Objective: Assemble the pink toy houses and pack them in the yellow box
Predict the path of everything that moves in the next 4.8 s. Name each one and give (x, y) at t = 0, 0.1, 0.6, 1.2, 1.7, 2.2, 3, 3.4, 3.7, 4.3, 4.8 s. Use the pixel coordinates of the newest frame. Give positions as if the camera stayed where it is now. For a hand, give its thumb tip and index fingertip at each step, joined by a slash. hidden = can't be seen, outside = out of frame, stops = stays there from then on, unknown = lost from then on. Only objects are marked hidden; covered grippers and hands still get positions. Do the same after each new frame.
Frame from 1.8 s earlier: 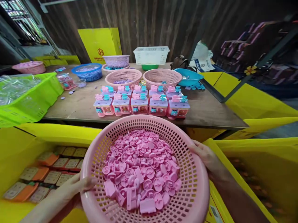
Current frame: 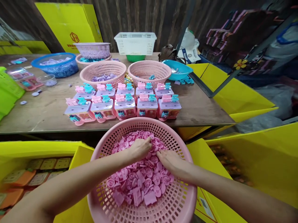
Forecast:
small pink round knob: hidden hidden hidden (166, 139) (171, 129) (165, 126) (165, 126) (168, 122) (181, 102) hidden hidden
left hand: (147, 147)/(148, 149) (145, 147)/(146, 149) (145, 149)/(146, 151) (148, 138)/(151, 139) (149, 138)/(152, 139) (165, 126)/(164, 126) (166, 126)/(163, 127) (168, 123)/(168, 124) (166, 114)/(173, 107) (164, 116)/(171, 110) (142, 135)/(147, 137)
right hand: (165, 164)/(154, 156) (165, 164)/(154, 156) (164, 175)/(149, 164) (164, 140)/(161, 141) (170, 131)/(167, 127) (166, 127)/(163, 122) (165, 128)/(165, 126) (167, 124)/(166, 122) (181, 104)/(176, 102) (176, 106)/(170, 104) (163, 128)/(160, 130)

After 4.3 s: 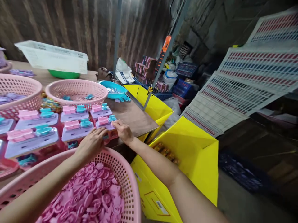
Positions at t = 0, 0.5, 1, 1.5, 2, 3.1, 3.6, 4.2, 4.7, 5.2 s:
small pink round knob: hidden hidden hidden hidden (92, 175) (88, 164) (85, 164) (79, 167) (84, 134) (80, 132)
left hand: (101, 140)/(108, 132) (72, 179)/(83, 175) unknown
right hand: (113, 126)/(107, 125) (101, 156)/(98, 159) (93, 181)/(88, 182) (97, 178)/(96, 181) (96, 173)/(99, 179) (91, 163)/(90, 163) (89, 163)/(88, 164) (87, 163)/(85, 163) (85, 136)/(83, 136) (83, 130)/(80, 132)

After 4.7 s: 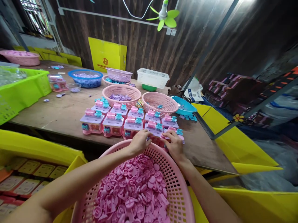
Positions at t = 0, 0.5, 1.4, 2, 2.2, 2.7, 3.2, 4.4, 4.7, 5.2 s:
small pink round knob: hidden hidden hidden hidden (150, 164) (153, 164) (148, 159) (138, 124) stops
left hand: (151, 142)/(154, 138) (149, 141)/(150, 141) (136, 156)/(141, 154) (131, 174)/(131, 170) (135, 163)/(134, 164) (141, 167)/(139, 165) (150, 160)/(149, 156) (127, 135)/(132, 130) (126, 135)/(132, 131) (127, 145)/(132, 141)
right hand: (161, 137)/(159, 136) (159, 132)/(155, 131) (150, 154)/(144, 153) (148, 165)/(145, 169) (150, 165)/(147, 166) (151, 166)/(148, 162) (148, 162)/(146, 158) (137, 125)/(135, 127) (137, 126)/(135, 127) (141, 136)/(136, 136)

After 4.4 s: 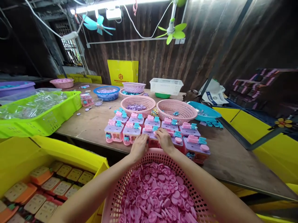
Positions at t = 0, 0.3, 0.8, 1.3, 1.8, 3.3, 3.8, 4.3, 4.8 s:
small pink round knob: hidden hidden hidden hidden (151, 159) (141, 154) (140, 153) (135, 148) (136, 130)
left hand: (145, 144)/(150, 139) (145, 143)/(150, 139) (146, 153)/(151, 150) (149, 169)/(151, 172) (150, 163)/(145, 163) (139, 151)/(138, 150) (136, 150)/(137, 151) (134, 146)/(135, 145) (127, 137)/(131, 132)
right hand: (155, 134)/(153, 135) (155, 134)/(153, 136) (159, 145)/(154, 144) (156, 173)/(152, 176) (151, 162)/(148, 160) (142, 156)/(140, 152) (140, 153)/(139, 150) (136, 149)/(134, 147) (137, 130)/(134, 133)

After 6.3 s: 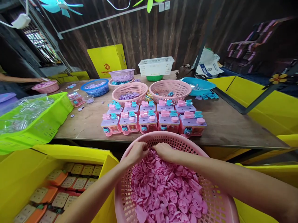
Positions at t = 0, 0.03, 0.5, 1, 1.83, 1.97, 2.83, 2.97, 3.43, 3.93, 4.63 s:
small pink round knob: hidden hidden hidden (152, 143) (150, 138) (151, 141) (154, 135) (155, 133) (157, 132) (161, 128) (146, 133)
left hand: (146, 150)/(146, 153) (146, 150)/(145, 153) (150, 150)/(145, 149) (148, 143)/(149, 141) (147, 140)/(147, 136) (148, 140)/(148, 137) (145, 148)/(147, 150) (148, 147)/(150, 149) (157, 156)/(159, 157) (158, 141)/(158, 142) (146, 134)/(146, 129)

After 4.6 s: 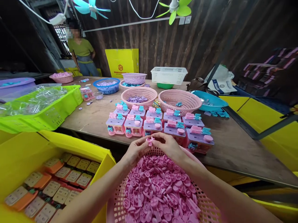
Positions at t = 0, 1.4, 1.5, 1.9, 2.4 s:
small pink round knob: (150, 141) (117, 119) stops
left hand: (150, 142)/(151, 136) (111, 128)/(114, 120) (111, 128)/(114, 121) (110, 127)/(114, 121) (134, 155)/(138, 153)
right hand: (152, 141)/(150, 137) (119, 121)/(117, 123) (119, 121)/(117, 123) (116, 122)/(115, 122) (152, 158)/(149, 164)

